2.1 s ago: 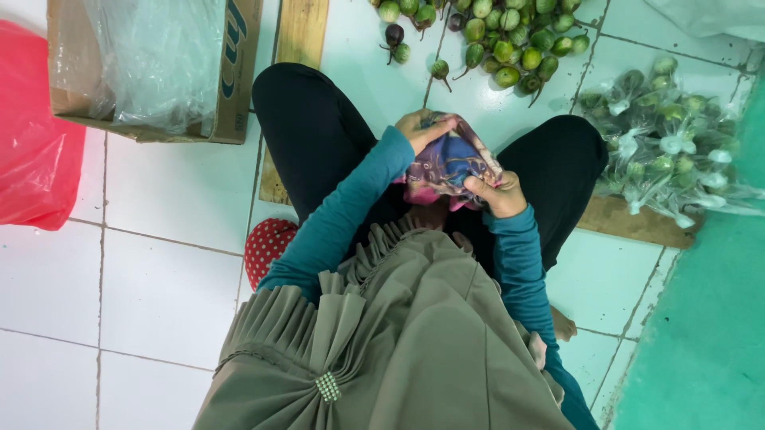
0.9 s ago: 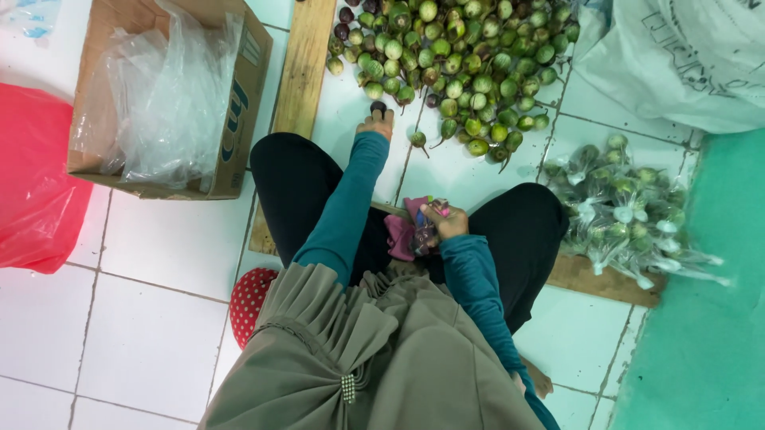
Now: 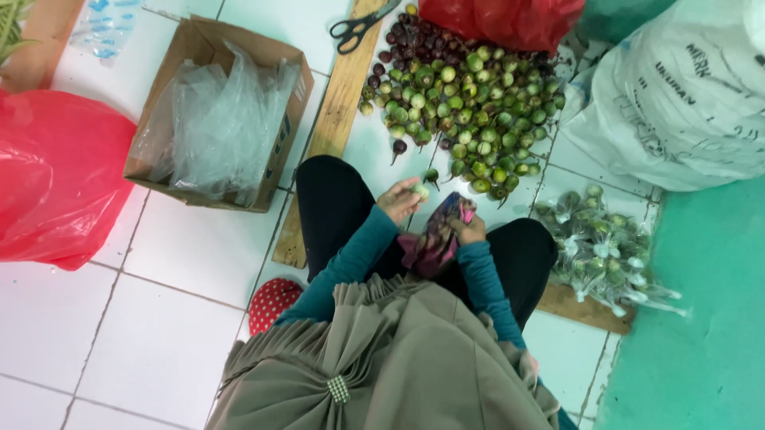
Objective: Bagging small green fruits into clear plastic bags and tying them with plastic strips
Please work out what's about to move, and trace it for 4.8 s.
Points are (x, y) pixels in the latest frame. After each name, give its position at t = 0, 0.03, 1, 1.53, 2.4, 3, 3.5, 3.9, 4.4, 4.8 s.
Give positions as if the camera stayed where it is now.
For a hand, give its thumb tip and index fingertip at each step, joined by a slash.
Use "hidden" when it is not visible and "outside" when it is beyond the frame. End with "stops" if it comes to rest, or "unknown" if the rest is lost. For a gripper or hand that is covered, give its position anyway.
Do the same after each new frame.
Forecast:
pink and blue patterned cloth: (438, 234) (437, 230) (424, 216) (419, 211) (418, 210) (417, 212) (416, 213) (420, 210) (417, 217) (418, 223)
left hand: (419, 199)/(416, 181) (421, 196)/(416, 175) (424, 196)/(419, 176) (417, 197)/(410, 182) (416, 195)/(409, 184) (413, 196)/(411, 185) (408, 198)/(401, 176) (410, 192)/(405, 176) (411, 199)/(411, 191) (416, 204)/(415, 194)
right hand: (448, 221)/(451, 218) (446, 216)/(450, 213) (431, 205)/(430, 196) (421, 210)/(419, 202) (418, 205)/(419, 208) (418, 218)/(415, 208) (421, 218)/(417, 212) (423, 213)/(423, 204) stops

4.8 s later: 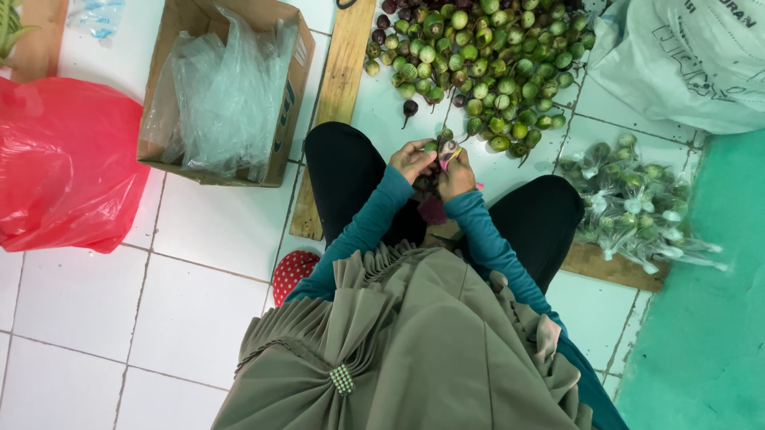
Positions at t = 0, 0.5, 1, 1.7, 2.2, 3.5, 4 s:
pink and blue patterned cloth: (439, 174) (432, 176) (437, 169) (435, 169) (438, 164) (390, 151) (309, 123)
small round green fruit: (430, 147) (418, 142) (423, 150) (422, 148) (422, 147) (363, 159) (276, 159)
left hand: (436, 154)/(434, 143) (421, 145)/(417, 138) (424, 146)/(425, 150) (423, 147)/(434, 152) (415, 142)/(428, 151) (377, 163)/(367, 137) (282, 156)/(279, 145)
right hand: (443, 164)/(440, 152) (433, 182)/(429, 180) (437, 172)/(434, 170) (428, 171)/(432, 172) (432, 168)/(438, 166) (386, 152)/(386, 151) (307, 132)/(308, 125)

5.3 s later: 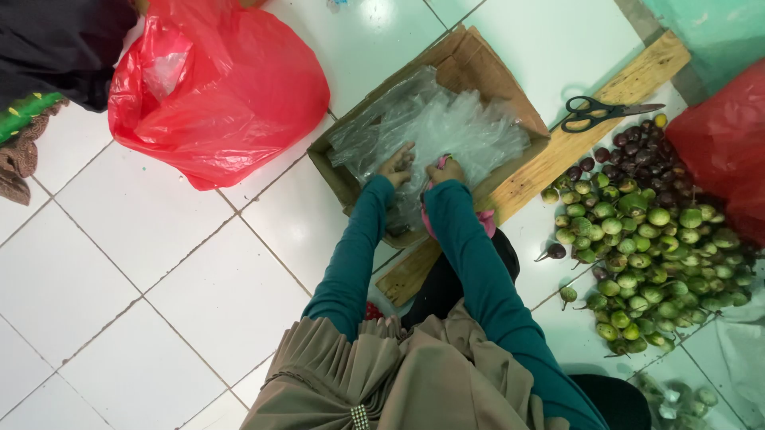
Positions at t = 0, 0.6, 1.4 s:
pink and blue patterned cloth: (445, 197) (446, 212) (494, 291)
clear plastic bag: (448, 137) (466, 130) (543, 215)
left hand: (409, 174)/(411, 140) (421, 188)/(420, 147) (512, 262)/(520, 228)
right hand: (425, 168)/(436, 166) (446, 174)/(451, 176) (508, 245)/(511, 239)

